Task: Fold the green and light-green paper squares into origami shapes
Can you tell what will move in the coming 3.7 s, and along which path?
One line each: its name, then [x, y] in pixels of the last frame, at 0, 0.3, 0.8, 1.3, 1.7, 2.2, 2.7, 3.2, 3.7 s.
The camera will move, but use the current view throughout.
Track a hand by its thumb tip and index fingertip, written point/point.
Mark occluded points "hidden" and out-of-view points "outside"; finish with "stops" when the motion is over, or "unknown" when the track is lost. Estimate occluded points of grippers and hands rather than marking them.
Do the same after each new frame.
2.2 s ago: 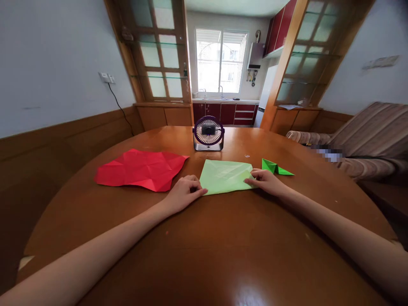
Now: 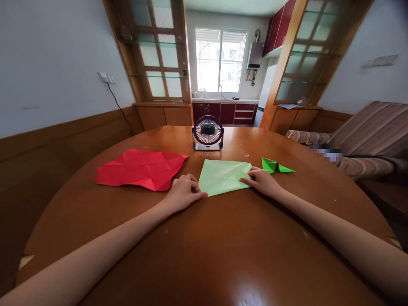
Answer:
left hand: [208, 195]/[198, 197] [208, 195]/[198, 197] [203, 198]/[197, 198] [200, 198]/[198, 198] [200, 201]/[196, 199] [211, 203]/[218, 193] [222, 219]/[227, 193] [232, 213]/[228, 192] [237, 208]/[230, 192]
right hand: [239, 178]/[256, 183] [239, 178]/[255, 183] [240, 179]/[253, 183] [241, 178]/[253, 183] [241, 177]/[249, 181] stops

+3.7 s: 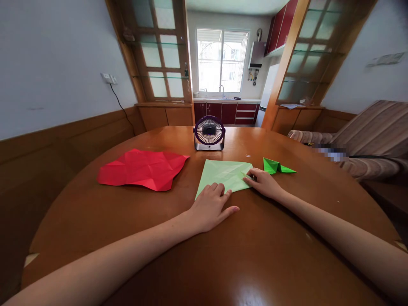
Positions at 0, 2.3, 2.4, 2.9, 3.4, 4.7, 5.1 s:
left hand: [239, 209]/[232, 192] [215, 202]/[209, 206] [214, 202]/[208, 204] [214, 198]/[215, 194] [215, 198]/[219, 197] [212, 205]/[215, 198] [204, 210]/[212, 199]

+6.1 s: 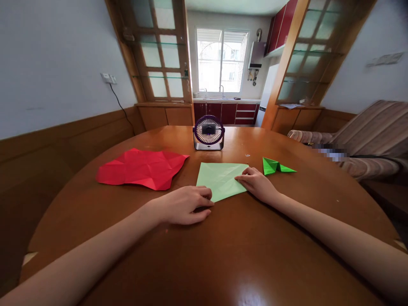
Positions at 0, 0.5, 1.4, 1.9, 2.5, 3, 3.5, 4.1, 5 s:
light-green paper square: [221, 180] [221, 181] [221, 181] [221, 181] [222, 179] [215, 181] [217, 183] [220, 207] [217, 200]
left hand: [209, 213]/[213, 214] [209, 211]/[219, 209] [206, 206]/[202, 214] [201, 202]/[184, 215] [205, 200]/[206, 200] [214, 214]/[219, 210] [208, 196]/[209, 185] [207, 198]/[213, 186] [213, 198]/[218, 185]
right hand: [239, 180]/[234, 181] [239, 180]/[234, 180] [240, 180]/[234, 181] [240, 180]/[235, 177] [245, 186]/[243, 188] [248, 192]/[239, 193] [242, 184]/[239, 186] [231, 189]/[220, 177] [239, 176]/[242, 179]

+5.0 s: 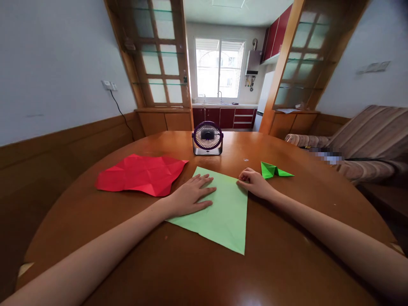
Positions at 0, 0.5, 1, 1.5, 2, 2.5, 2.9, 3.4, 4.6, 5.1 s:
light-green paper square: [216, 206] [218, 211] [213, 215] [213, 216] stops
left hand: [212, 204]/[217, 190] [215, 203]/[217, 192] [203, 191]/[203, 183] [204, 191]/[211, 181] [203, 191]/[210, 184] [204, 192]/[210, 183] [208, 197]/[215, 185] [207, 194]/[211, 182] [209, 198]/[216, 187] [209, 197]/[212, 181]
right hand: [237, 181]/[241, 184] [236, 182]/[234, 181] [238, 200]/[229, 200] [235, 208]/[224, 205] [235, 213]/[222, 210] [234, 220]/[221, 214] [231, 215]/[216, 200] [230, 217]/[218, 202] stops

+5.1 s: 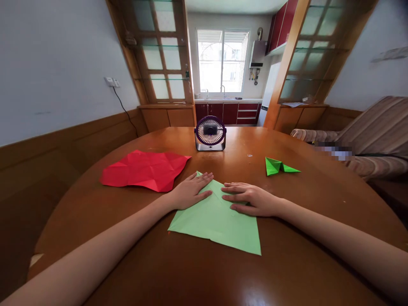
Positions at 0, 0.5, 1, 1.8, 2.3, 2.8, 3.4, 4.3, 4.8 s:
light-green paper square: [215, 214] [215, 214] [215, 213] [216, 214] [229, 209] [225, 184] [226, 181] [226, 177] [228, 177]
left hand: [213, 192]/[215, 176] [213, 191]/[213, 174] [212, 192]/[219, 179] [207, 184]/[207, 171] [207, 186]/[207, 181] [197, 175]/[199, 172] [206, 200]/[213, 191] [205, 189]/[206, 193] [210, 196]/[206, 199]
right hand: [234, 210]/[221, 200] [234, 210]/[221, 199] [234, 211]/[221, 200] [236, 218]/[221, 197] [242, 173]/[251, 183] [236, 191]/[226, 180] [237, 206]/[226, 194] [252, 210]/[235, 192] [248, 180]/[253, 188]

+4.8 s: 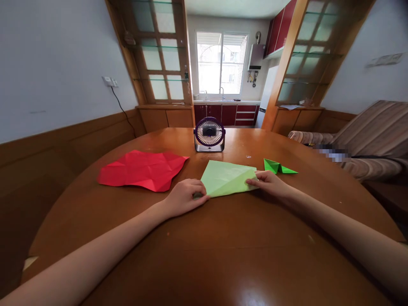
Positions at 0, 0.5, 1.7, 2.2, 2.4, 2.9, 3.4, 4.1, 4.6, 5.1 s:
left hand: [209, 197]/[205, 200] [209, 195]/[198, 198] [207, 199]/[208, 199] [212, 197]/[205, 202] [211, 195]/[203, 199] [211, 196]/[202, 199] [210, 195]/[202, 198] [211, 193]/[202, 197] [205, 197]/[195, 199] [199, 201]/[195, 199]
right hand: [247, 181]/[252, 189] [241, 177]/[255, 184] [249, 198]/[245, 197] [245, 187]/[258, 193] [243, 184]/[260, 187] [242, 186]/[262, 185] [243, 184]/[241, 174] [242, 190]/[232, 187] stops

